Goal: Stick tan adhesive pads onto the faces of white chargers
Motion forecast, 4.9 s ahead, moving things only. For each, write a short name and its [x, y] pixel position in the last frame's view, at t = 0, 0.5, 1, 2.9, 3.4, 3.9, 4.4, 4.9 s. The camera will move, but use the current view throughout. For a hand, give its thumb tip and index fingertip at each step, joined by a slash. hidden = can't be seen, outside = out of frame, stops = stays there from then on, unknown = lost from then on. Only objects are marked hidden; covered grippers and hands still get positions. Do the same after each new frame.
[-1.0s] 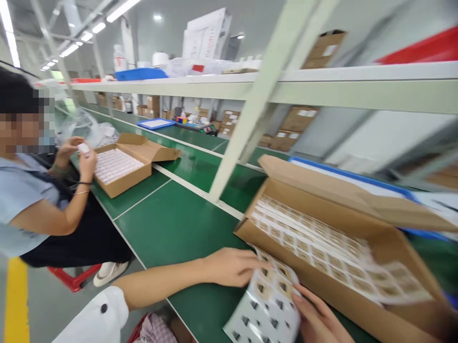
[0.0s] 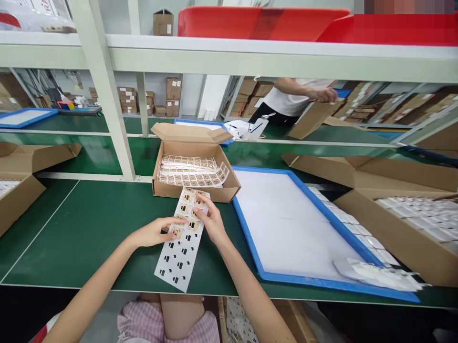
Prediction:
white backing sheet of tan adhesive pads: [182, 240] [177, 220] [174, 212] [169, 246] stops
tan adhesive pad: hidden hidden [175, 219] hidden [193, 265] [208, 308] [210, 308] [204, 307]
white charger: hidden hidden hidden [23, 227] [110, 287] [175, 320] [182, 330] [162, 320]
left hand: [179, 236]/[188, 221] [175, 218]/[176, 202] [172, 213]/[177, 206] [66, 211]/[59, 207] [122, 301]/[115, 268] outside/[180, 291] outside/[189, 311] [189, 336]/[165, 301]
right hand: [193, 206]/[193, 194] [187, 215]/[191, 204] [184, 218]/[178, 217] unknown

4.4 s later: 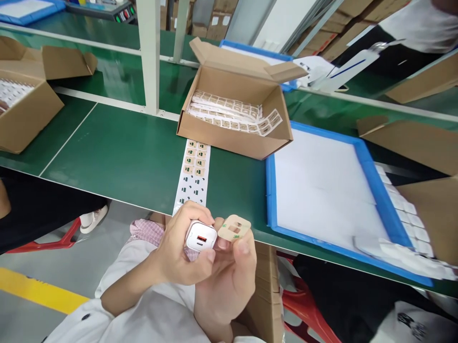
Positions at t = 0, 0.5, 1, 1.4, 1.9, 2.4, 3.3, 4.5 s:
tan adhesive pad: [234, 229] [228, 226] [222, 248] [205, 243] [193, 240] [191, 241] [192, 239] [190, 237]
white charger: [200, 237] [182, 226] [190, 232] [190, 233] stops
left hand: [219, 252]/[211, 226] [210, 242]/[187, 214] [197, 259]/[199, 220] [188, 265]/[210, 218] [187, 266]/[209, 224] [191, 262]/[208, 226] [194, 265]/[208, 225] [196, 256]/[207, 227]
right hand: [239, 234]/[225, 250] [235, 230]/[221, 245] [232, 253]/[223, 268] [216, 246]/[211, 261] [204, 246]/[202, 263] [201, 245]/[201, 262] [201, 245]/[200, 261] [196, 243]/[198, 261]

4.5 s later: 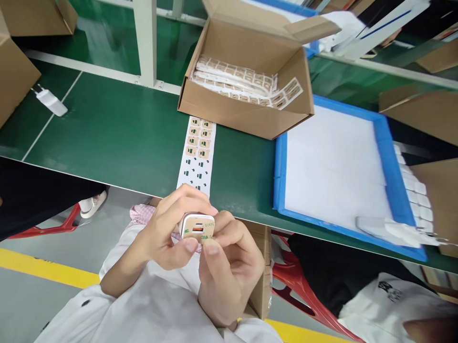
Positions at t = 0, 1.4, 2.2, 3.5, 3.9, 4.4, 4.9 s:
tan adhesive pad: [198, 228] [197, 221] hidden [219, 194] [231, 223] [230, 247] [227, 222]
white charger: [196, 227] [196, 220] [210, 220] [216, 208] [224, 223] [225, 244] [219, 221]
left hand: [209, 252]/[220, 216] [178, 231]/[214, 206] [206, 274]/[223, 212] [226, 226]/[214, 183] [228, 253]/[223, 203] [225, 268]/[219, 224] [207, 225]/[231, 209]
right hand: [206, 235]/[208, 253] [212, 217]/[208, 215] [211, 211]/[217, 214] [277, 239]/[276, 244] [272, 241]/[271, 251] [267, 238]/[261, 251] [232, 230]/[237, 206]

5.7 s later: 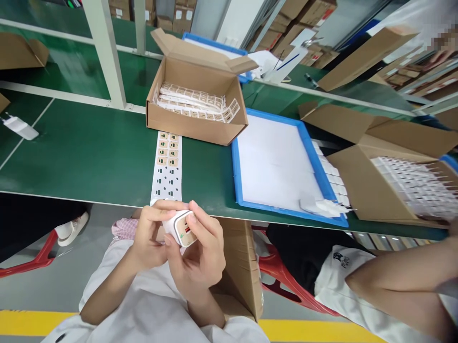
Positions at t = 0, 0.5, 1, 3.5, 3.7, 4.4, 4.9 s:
tan adhesive pad: [186, 229] [175, 217] [219, 212] [204, 203] [211, 216] [167, 229] [153, 219]
white charger: [180, 228] [175, 217] [217, 211] [205, 205] [210, 216] [160, 226] [145, 219]
white charger: [310, 206] [322, 200] [292, 205] [322, 201] [320, 204] [289, 204] [289, 204]
left hand: [183, 242]/[177, 213] [179, 224]/[177, 203] [218, 221]/[219, 198] [216, 221]/[207, 191] [214, 232]/[208, 196] [170, 243]/[161, 203] [155, 236]/[147, 196]
right hand: [170, 231]/[187, 213] [321, 206]/[329, 188] [280, 206]/[292, 194] [321, 187]/[315, 196] [314, 185]/[305, 189] [164, 236]/[161, 220] [149, 231]/[148, 216]

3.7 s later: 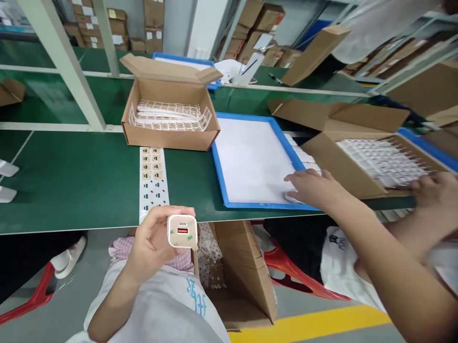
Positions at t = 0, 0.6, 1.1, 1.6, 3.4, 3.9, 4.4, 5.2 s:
tan adhesive pad: [182, 232] [136, 254] [122, 247] [120, 233] [123, 229] [12, 306] hidden hidden
white charger: [182, 232] [131, 253] [116, 248] [114, 236] [119, 231] [7, 305] hidden hidden
white charger: [293, 196] [258, 204] [258, 204] [258, 204] [258, 204] hidden hidden hidden
left hand: [187, 248]/[178, 212] [146, 267]/[129, 230] [130, 262]/[117, 224] [123, 256]/[119, 216] [126, 247]/[126, 212] [47, 306]/outside unknown
right hand: [285, 179]/[279, 184] [138, 261]/[118, 253] [122, 259]/[107, 249] [121, 249]/[110, 231] [112, 250]/[118, 237] [10, 309]/outside unknown

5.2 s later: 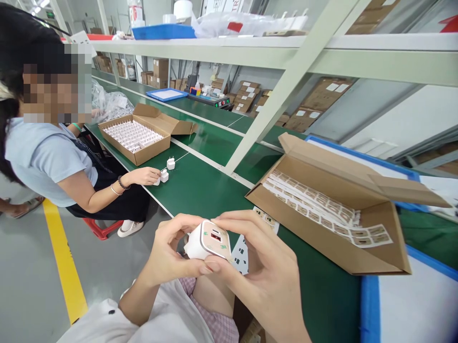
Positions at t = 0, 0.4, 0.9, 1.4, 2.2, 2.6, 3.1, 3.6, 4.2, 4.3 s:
tan adhesive pad: [216, 239] [217, 250] outside outside hidden outside outside outside outside outside
white charger: [208, 242] [210, 248] outside outside outside outside outside outside outside outside
left hand: [215, 268]/[209, 228] [215, 274]/[212, 227] [320, 341]/[308, 310] outside outside outside outside outside outside outside
right hand: [203, 242]/[212, 229] [207, 254]/[216, 235] outside unknown

